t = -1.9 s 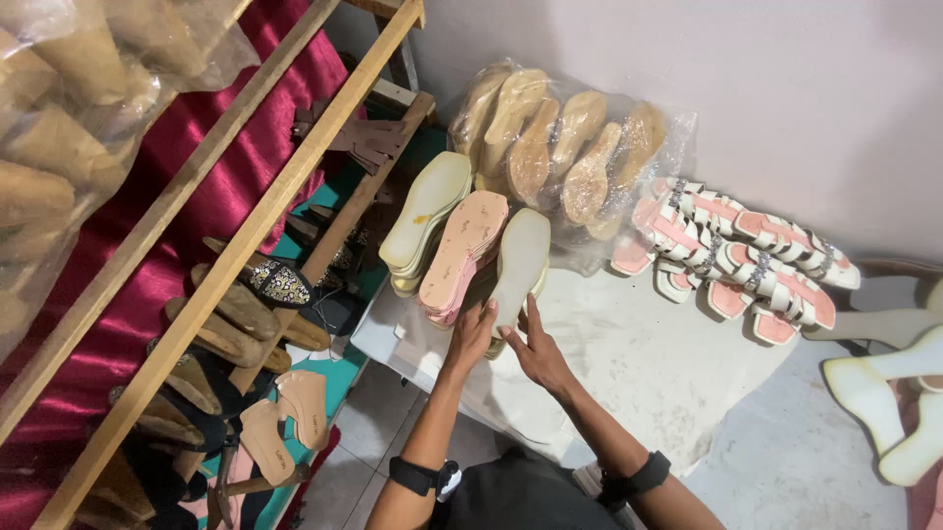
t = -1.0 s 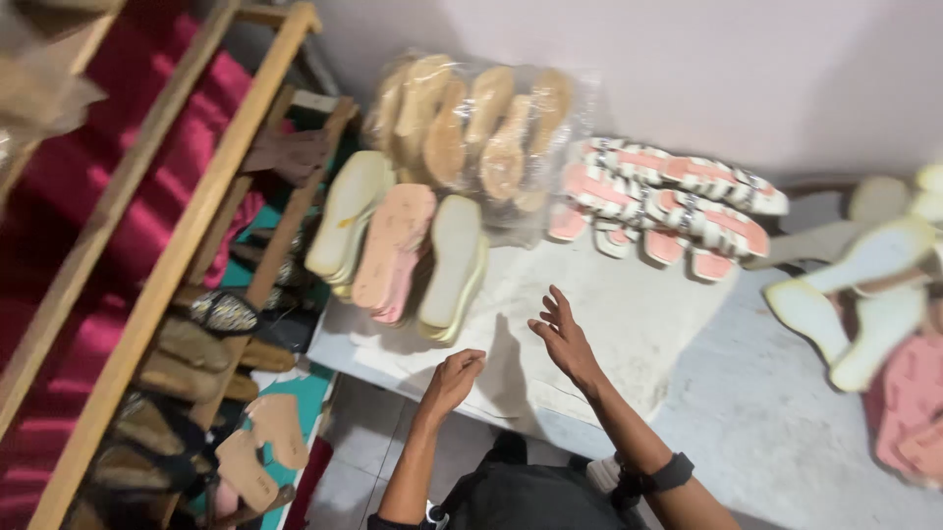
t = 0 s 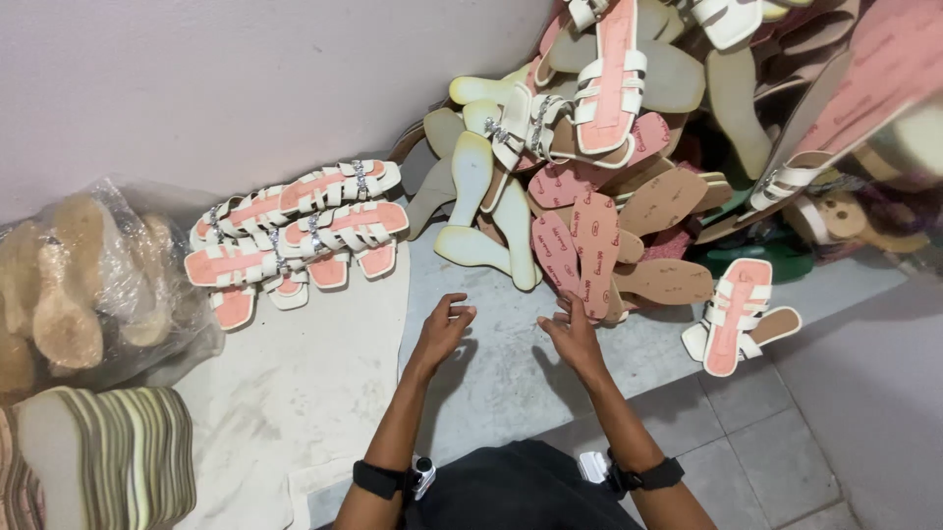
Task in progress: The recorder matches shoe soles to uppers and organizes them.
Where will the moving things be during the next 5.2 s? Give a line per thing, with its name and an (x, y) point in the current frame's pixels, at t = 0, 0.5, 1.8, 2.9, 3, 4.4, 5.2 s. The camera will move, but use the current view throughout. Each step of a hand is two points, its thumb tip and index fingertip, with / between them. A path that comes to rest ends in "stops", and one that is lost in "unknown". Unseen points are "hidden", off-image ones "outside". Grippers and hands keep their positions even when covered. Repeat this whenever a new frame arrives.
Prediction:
pink printed insole with grey back: (597, 253) (591, 255) (447, 316) (463, 327) (468, 326) (465, 343) hidden
cream insole with tan face: (514, 236) (514, 236) (514, 236) (507, 334) (508, 335) (468, 308) (428, 321)
left hand: (473, 310)/(465, 299) (540, 302)/(528, 296) (459, 326)/(451, 325) (458, 340)/(464, 317) (464, 339)/(465, 315) (465, 337)/(451, 306) (431, 336)/(418, 317)
right hand: (540, 320)/(564, 291) (581, 306)/(625, 289) (500, 334)/(520, 315) (505, 342)/(517, 318) (506, 345)/(516, 318) (468, 350)/(472, 314) (479, 359)/(474, 316)

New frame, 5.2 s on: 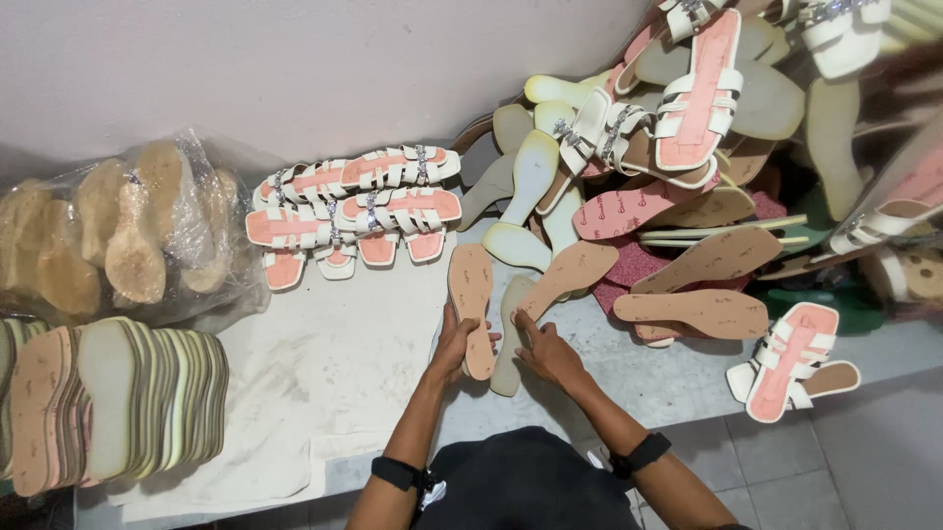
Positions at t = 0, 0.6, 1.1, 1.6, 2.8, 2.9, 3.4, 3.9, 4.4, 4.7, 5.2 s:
pink printed insole with grey back: (510, 336) (510, 336) (510, 336) hidden (523, 322) (536, 310) (507, 314) (531, 311) (522, 339) (519, 349) (523, 341)
tan printed insole: (566, 278) (567, 275) (570, 288) (508, 329) (471, 320) (472, 319) (479, 319) (517, 291) (523, 344) (518, 354) (537, 346)
cream insole with tan face: (473, 306) (483, 310) (488, 310) (486, 298) (450, 297) (451, 295) (463, 293) (507, 267) (514, 321) (516, 331) (522, 321)
left hand: (476, 320)/(465, 300) (481, 315)/(478, 294) (482, 309)/(485, 297) (494, 312)/(494, 299) (481, 324)/(453, 297) (480, 321)/(456, 297) (492, 315)/(474, 293) (523, 347)/(493, 298) (518, 344)/(500, 305) (520, 349)/(507, 305) (525, 341)/(511, 317)
right hand: (518, 352)/(520, 309) (543, 318)/(542, 305) (538, 316)/(544, 297) (510, 358)/(528, 302) (507, 367)/(515, 351) (524, 346)/(530, 335) (516, 341)/(526, 298) (531, 327)/(539, 299) (521, 340)/(526, 310) (517, 343)/(530, 306) (522, 342)/(537, 312)

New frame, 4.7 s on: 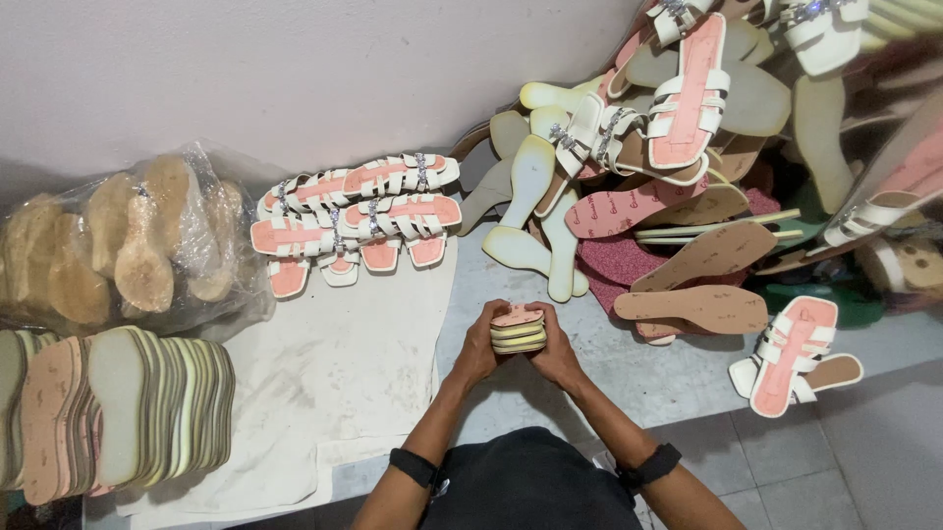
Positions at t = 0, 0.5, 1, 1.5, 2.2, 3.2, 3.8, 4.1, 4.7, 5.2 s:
pink printed insole with grey back: (519, 347) (521, 340) (551, 335) (593, 329) (563, 326) hidden hidden hidden hidden hidden
tan printed insole: (694, 308) (694, 308) (694, 308) (694, 308) (671, 317) (533, 316) (526, 314) (529, 312) (517, 309) hidden
tan insole with grey-green back: (707, 256) (707, 256) (707, 256) (707, 256) (707, 256) (623, 258) (617, 261) (603, 268) (541, 291) (522, 302)
left hand: (520, 349)/(506, 307) (525, 341)/(510, 318) (560, 349)/(552, 322) (600, 338)/(597, 311) (568, 333)/(557, 310) (541, 324)/(524, 302) (524, 317)/(517, 300) (528, 316)/(514, 296) (537, 320)/(520, 295) (527, 322)/(502, 288)
right hand: (517, 343)/(528, 307) (522, 342)/(535, 313) (561, 339)/(572, 316) (647, 325)/(646, 321) (637, 337)/(637, 334) (583, 321)/(586, 311) (595, 304)/(603, 289) (603, 309)/(626, 279) (545, 340)/(557, 312) (520, 358)/(535, 322)

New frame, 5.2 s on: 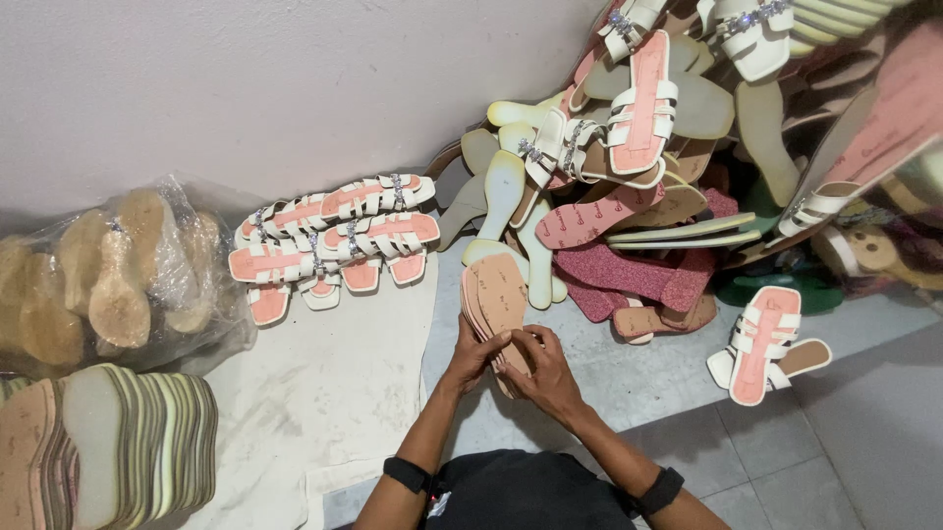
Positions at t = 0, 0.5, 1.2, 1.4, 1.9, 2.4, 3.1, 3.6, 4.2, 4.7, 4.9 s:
tan insole with grey-green back: (501, 314) (488, 315) (481, 315) (479, 314) (466, 317) (465, 311) (480, 327) (490, 339) (496, 339) (494, 339) hidden
cream insole with tan face: (538, 253) (538, 253) (532, 254) (529, 261) (521, 295) (492, 316) (479, 314) (498, 348) (498, 349) (495, 347) (459, 348)
left hand: (506, 333)/(480, 301) (489, 327)/(465, 297) (480, 320)/(456, 293) (478, 318)/(455, 294) (470, 318)/(439, 308) (483, 329)/(454, 300) (480, 353)/(452, 310) (484, 367)/(465, 310) (502, 369)/(467, 298) (498, 356)/(469, 311) (463, 378)/(431, 330)
right hand: (501, 369)/(514, 332) (488, 359)/(496, 327) (523, 306)/(530, 285) (527, 305)/(530, 294) (527, 334)/(529, 312) (488, 369)/(497, 334) (486, 354)/(505, 304) (494, 364)/(500, 296) (494, 364)/(509, 292) (489, 360)/(496, 296) (469, 367)/(473, 311)

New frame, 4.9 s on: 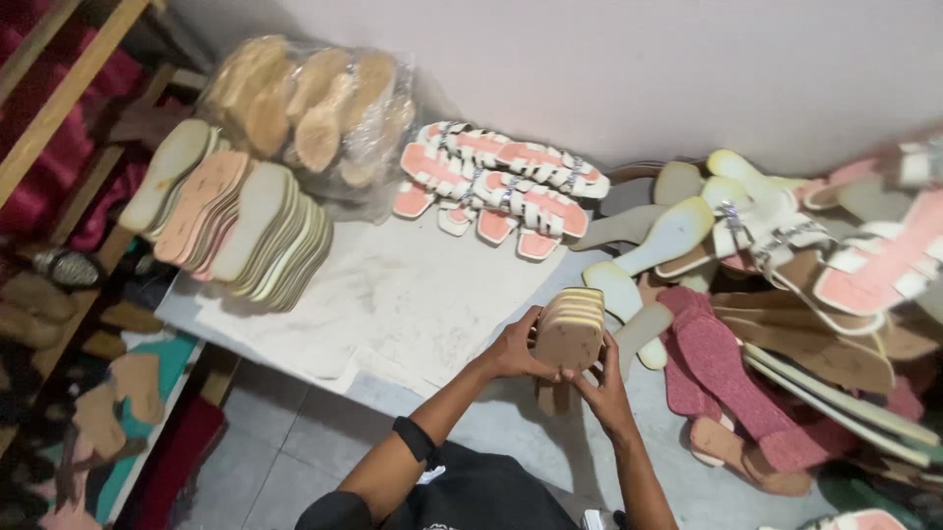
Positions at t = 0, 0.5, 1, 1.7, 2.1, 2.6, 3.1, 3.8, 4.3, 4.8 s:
cream insole with tan face: (566, 349) (451, 321) (328, 247) (199, 145) (208, 129) (216, 135) (223, 160) stops
pink printed insole with grey back: (639, 333) (639, 333) (639, 333) (639, 333) (639, 333) (639, 333) (639, 333) (639, 333) (639, 333) (640, 362)
left hand: (559, 377)/(553, 318) (439, 330)/(424, 302) (235, 227)/(228, 206) (104, 132)/(82, 107) (123, 112)/(122, 97) (136, 119)/(130, 108) (109, 143)/(99, 133) (378, 270)/(389, 249) (594, 336)/(586, 323) (633, 363)/(615, 348)
right hand: (565, 372)/(599, 327) (450, 371)/(460, 323) (342, 293)/(349, 244) (217, 142)/(242, 128) (213, 129)/(242, 123) (215, 136)/(249, 127) (248, 168)/(286, 144) (447, 318)/(481, 308) (628, 388)/(658, 381) (639, 387)/(646, 380)

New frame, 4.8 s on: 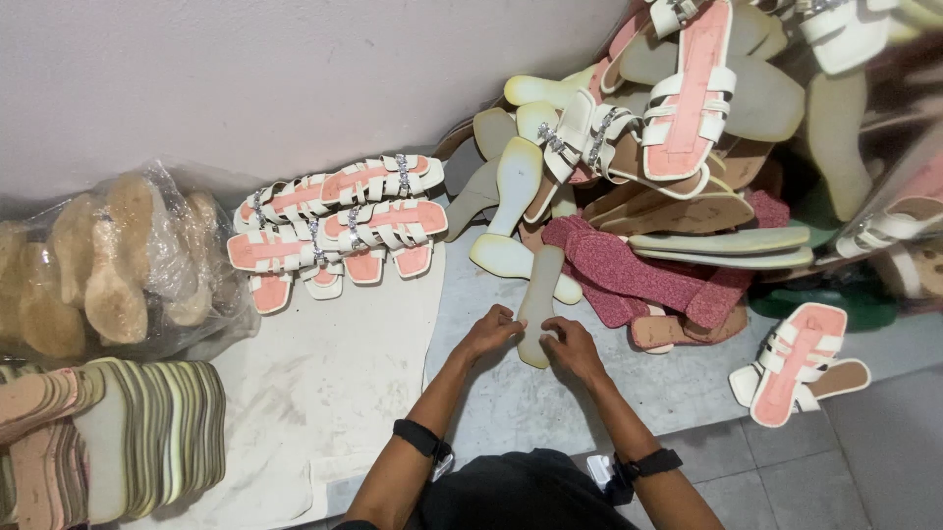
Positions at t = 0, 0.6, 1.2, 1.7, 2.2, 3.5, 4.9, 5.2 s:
pink printed insole with grey back: (539, 306) (482, 311) (443, 326) (446, 341) (473, 391) (476, 279) (442, 298) (434, 284)
cream insole with tan face: (516, 262) (516, 262) (500, 279) (486, 341) (481, 362) (476, 267) (446, 291) (439, 278)
pale blue-white insole with yellow edge: (516, 183) (516, 183) (516, 183) (516, 183) (516, 183) (516, 183) (511, 189) (497, 221)
left hand: (523, 322)/(507, 314) (484, 307)/(480, 300) (438, 323)/(437, 314) (419, 320)/(446, 326) (490, 370)/(487, 337) (484, 338)/(480, 343) (464, 304)/(461, 295) (454, 282)/(454, 281)
right hand: (543, 337)/(546, 325) (533, 299)/(536, 288) (518, 306)/(523, 296) (503, 325)/(488, 313) (488, 345)/(475, 323) (519, 309)/(522, 279) (484, 243)/(489, 227) (487, 269)/(510, 240)

